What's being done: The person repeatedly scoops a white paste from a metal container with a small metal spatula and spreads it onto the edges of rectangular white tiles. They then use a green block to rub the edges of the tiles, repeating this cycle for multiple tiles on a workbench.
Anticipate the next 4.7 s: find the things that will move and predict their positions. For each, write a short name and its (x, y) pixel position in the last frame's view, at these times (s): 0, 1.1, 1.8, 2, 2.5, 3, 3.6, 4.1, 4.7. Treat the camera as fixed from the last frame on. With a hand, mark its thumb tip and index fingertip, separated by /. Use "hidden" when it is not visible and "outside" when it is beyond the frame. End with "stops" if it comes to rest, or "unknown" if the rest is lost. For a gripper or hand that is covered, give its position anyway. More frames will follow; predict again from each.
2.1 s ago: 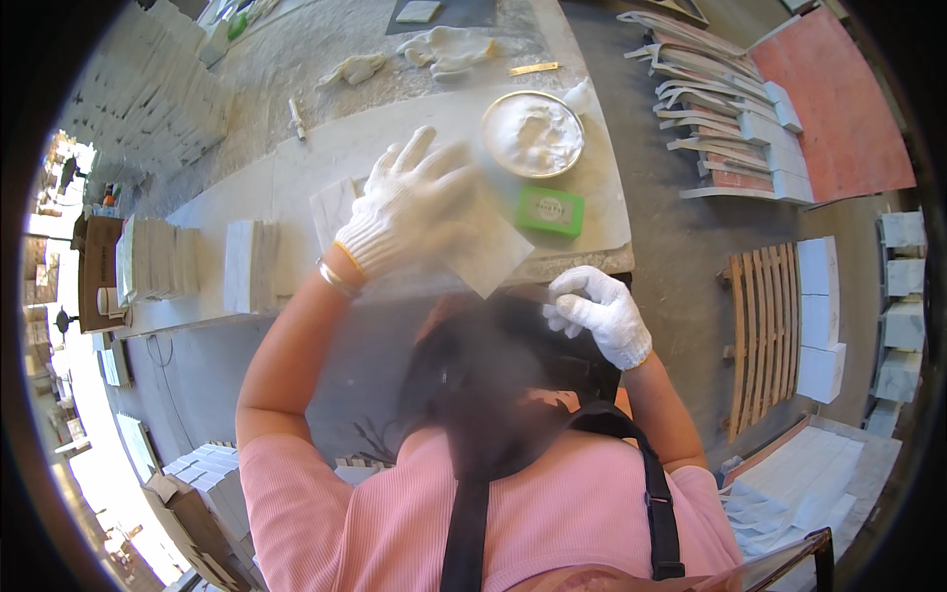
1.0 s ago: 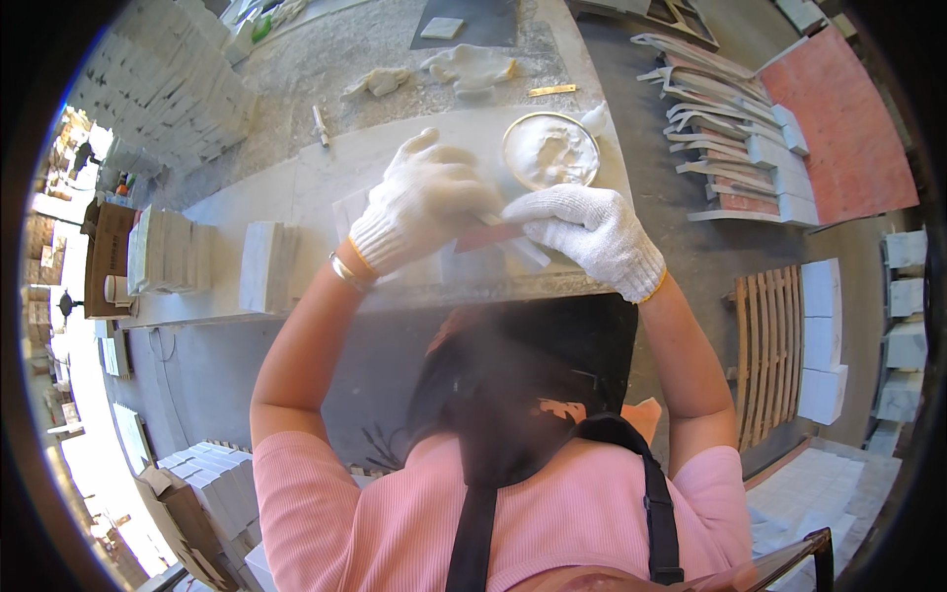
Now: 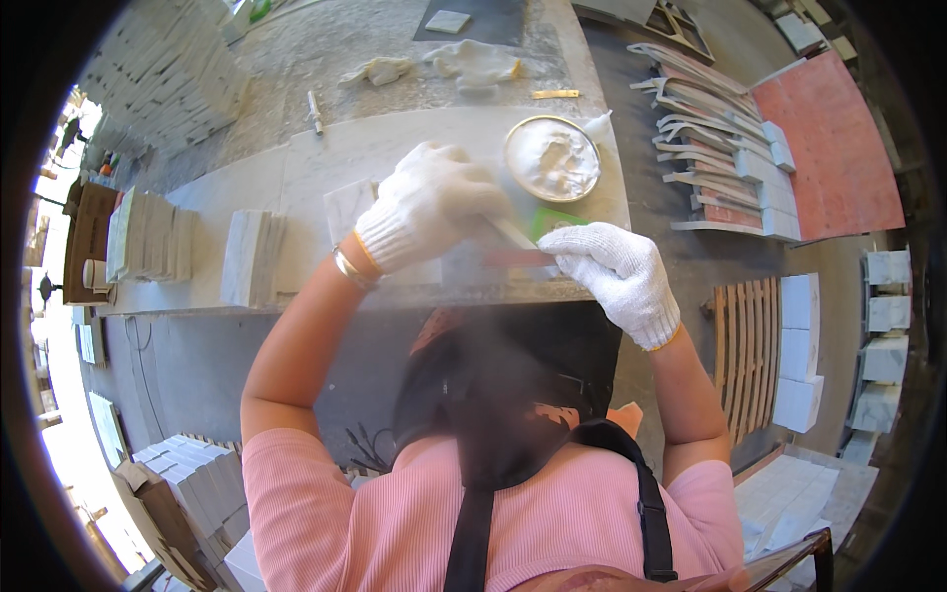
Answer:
small flat metal spatula: (522, 258) (548, 226) (553, 227) (557, 226) (555, 220) (549, 226) (520, 247) (536, 241) (543, 218)
right hand: (566, 258)/(549, 238) (579, 274)/(574, 237) (582, 272)/(576, 232) (581, 275)/(577, 235) (578, 265)/(574, 224) (585, 264)/(575, 227) (571, 248)/(546, 225) (582, 264)/(560, 234) (573, 264)/(568, 225)

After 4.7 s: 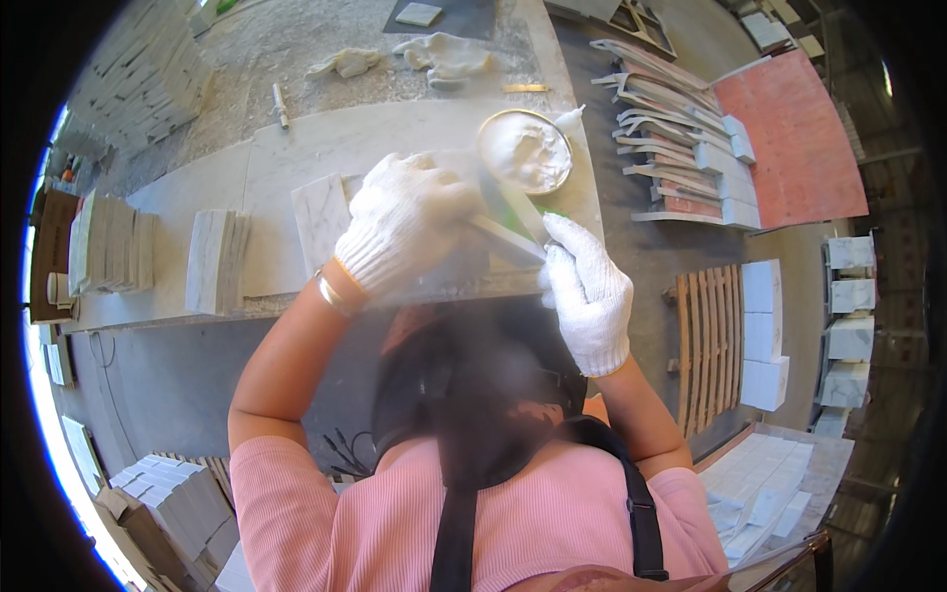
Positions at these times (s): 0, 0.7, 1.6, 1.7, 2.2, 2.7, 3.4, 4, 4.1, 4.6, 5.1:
white rectangular marble tile: (473, 226) (478, 226) (470, 225) (468, 228) (464, 264) (461, 264) (461, 263) (451, 259) (453, 258) (436, 260) (438, 258)
small flat metal spatula: (524, 210) (539, 216) (508, 216) (501, 231) (522, 259) (508, 271) (498, 271) (531, 250) (515, 246) (492, 259) (494, 261)
left hand: (456, 229)/(466, 213) (457, 224)/(469, 216) (453, 229)/(465, 218) (449, 235)/(465, 221) (454, 316)/(461, 245) (466, 314)/(461, 230) (466, 313)/(461, 231) (454, 308)/(456, 224) (460, 311)/(469, 225) (457, 300)/(471, 224) (466, 301)/(468, 231)
right hand: (554, 256)/(550, 217) (553, 261)/(553, 219) (530, 264)/(531, 215) (531, 269)/(530, 220) (557, 286)/(545, 259) (540, 303)/(533, 272) (525, 297)/(522, 267) (545, 281)/(537, 252) (531, 271)/(522, 243) (509, 285)/(490, 258) (511, 279)/(489, 251)

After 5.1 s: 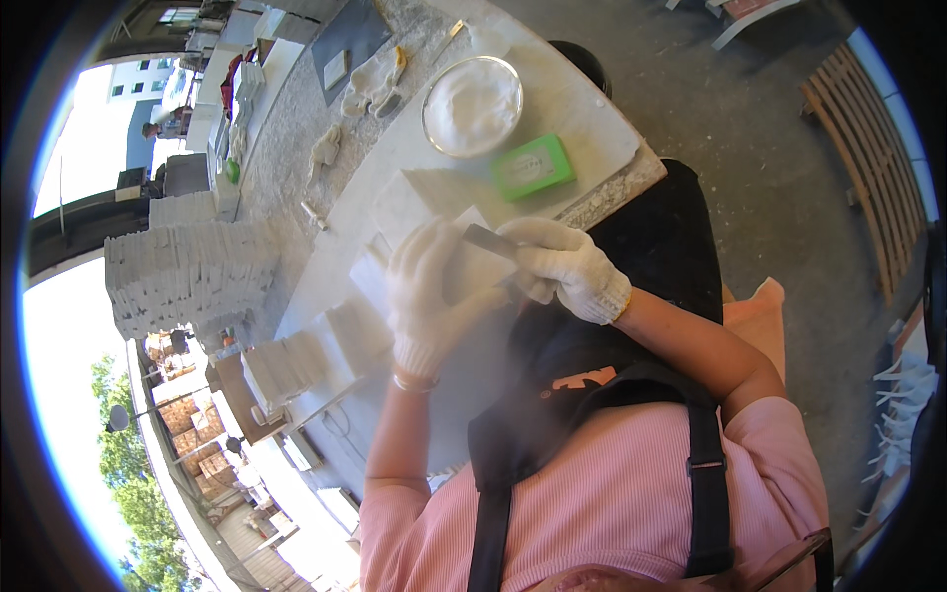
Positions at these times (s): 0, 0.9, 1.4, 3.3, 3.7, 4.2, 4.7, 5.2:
white rectangular marble tile: (460, 262) (459, 261) (458, 262) (446, 267) (434, 271) (457, 253) (457, 250) (458, 257)
small flat metal spatula: (494, 241) (491, 239) (491, 214) (513, 252) (495, 268) (508, 100) (508, 108) (492, 130)
left hand: (500, 288)/(454, 232) (498, 290)/(449, 225) (496, 291)/(445, 226) (544, 259)/(463, 196) (543, 296)/(547, 270) (496, 299)/(446, 246) (498, 290)/(449, 228) (475, 299)/(461, 236)
right hand: (519, 249)/(489, 232) (520, 244)/(492, 227) (519, 227)/(495, 211) (561, 273)/(534, 213) (566, 296)/(523, 243) (524, 102)/(515, 91) (516, 121)/(518, 86) (520, 159)/(507, 129)

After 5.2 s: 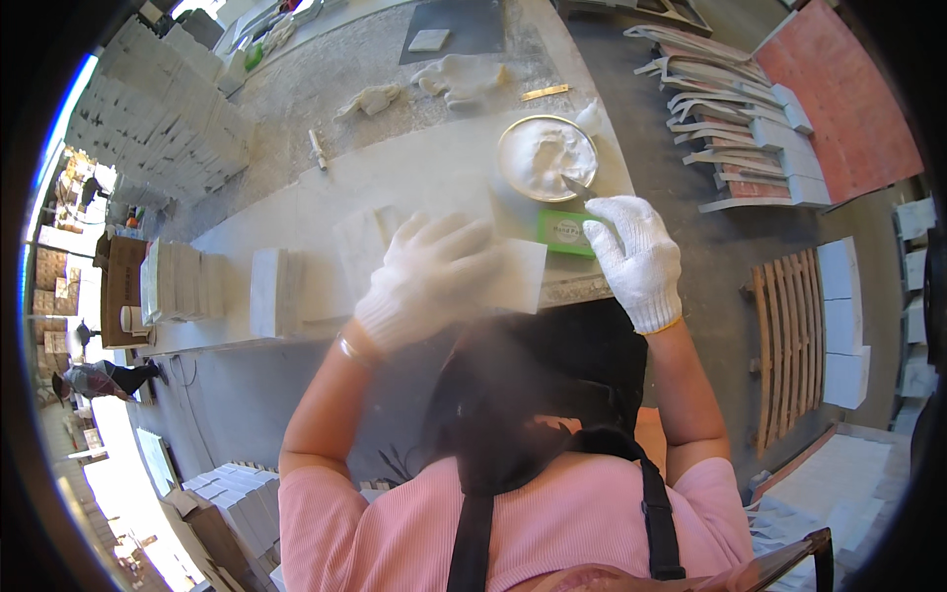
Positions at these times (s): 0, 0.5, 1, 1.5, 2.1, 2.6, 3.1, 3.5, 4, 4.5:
small flat metal spatula: (580, 191) (579, 178) (525, 255) (518, 258) (524, 272) (533, 263) (527, 263) (516, 273) (513, 285) (541, 263)
left hand: (470, 315)/(499, 255) (486, 334)/(492, 256) (481, 327)/(494, 241) (476, 318)/(495, 239) (480, 314)/(493, 237) (480, 315)/(491, 236) (481, 319)/(491, 238) (489, 323)/(491, 232) (489, 320)/(488, 228) (486, 313)/(490, 229)
right hand: (585, 224)/(592, 198) (583, 191)/(583, 173) (566, 253)/(545, 233) (563, 262)/(542, 244) (559, 281)/(541, 256) (560, 292)/(549, 257) (550, 294)/(541, 257) (538, 300)/(523, 257) (540, 306)/(528, 269) (558, 301)/(557, 269)

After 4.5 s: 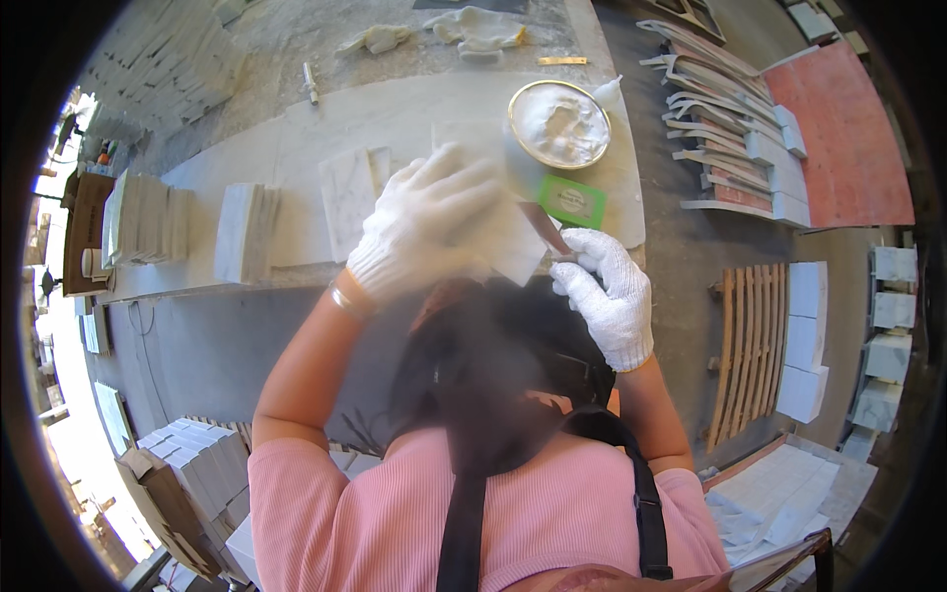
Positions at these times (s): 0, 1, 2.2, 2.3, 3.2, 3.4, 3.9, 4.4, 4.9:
white rectangular marble tile: (482, 225) (477, 212) (477, 184) (477, 194) (484, 232) (485, 230) (481, 233) (480, 227) (475, 214)
small flat metal spatula: (545, 228) (621, 167) (594, 166) stops
green sanding block: (571, 201) (571, 201) (569, 218) (581, 227) (569, 231) (565, 207) (558, 228) (560, 205) (573, 200)
left hand: (480, 273)/(496, 185) (545, 376)/(594, 300) (496, 214)/(531, 166) (499, 219)/(530, 176) (493, 275)/(494, 180) (495, 271)/(497, 179) (500, 276)/(500, 180) (500, 272)/(497, 178) (496, 256)/(492, 170)
right hand: (557, 269)/(560, 236) (645, 196)/(648, 183) (558, 238)/(573, 207) (570, 243)/(591, 211) (564, 228)/(578, 186) (566, 213)/(574, 170) (556, 223)/(584, 169) (555, 211)/(582, 156) (562, 193)/(572, 151)

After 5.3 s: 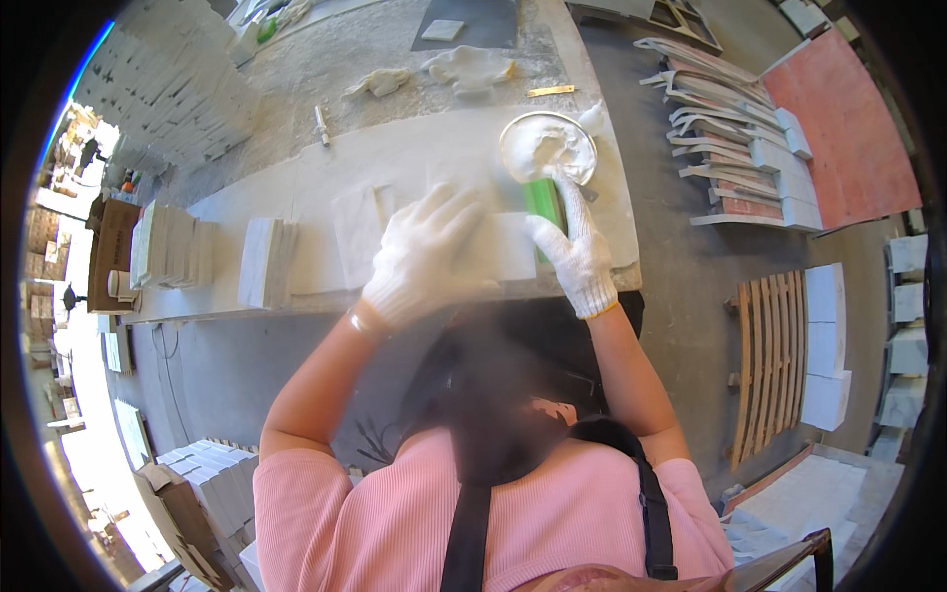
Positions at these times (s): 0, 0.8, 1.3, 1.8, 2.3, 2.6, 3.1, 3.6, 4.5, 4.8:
white rectangular marble tile: (471, 246) (468, 266) (465, 254) (467, 247) (470, 253) (474, 252) (474, 251) (468, 257) (488, 273) (482, 273)
green sanding block: (545, 218) (550, 261) (540, 233) (547, 236) (552, 252) (558, 250) (555, 243) (556, 231) (537, 267) (535, 293)
left hand: (489, 289)/(480, 206) (488, 314)/(482, 226) (491, 292)/(481, 211) (493, 285)/(482, 205) (497, 294)/(483, 211) (495, 292)/(481, 210) (494, 291)/(480, 210) (479, 292)/(493, 214) (495, 233)/(482, 185) (497, 233)/(486, 189)
right hand: (527, 228)/(555, 172) (537, 273)/(566, 214) (529, 248)/(554, 183) (531, 246)/(556, 185) (548, 242)/(567, 193) (547, 236)/(561, 193) (550, 240)/(558, 196) (559, 220)/(554, 193) (530, 270)/(538, 217) (521, 297)/(536, 230)

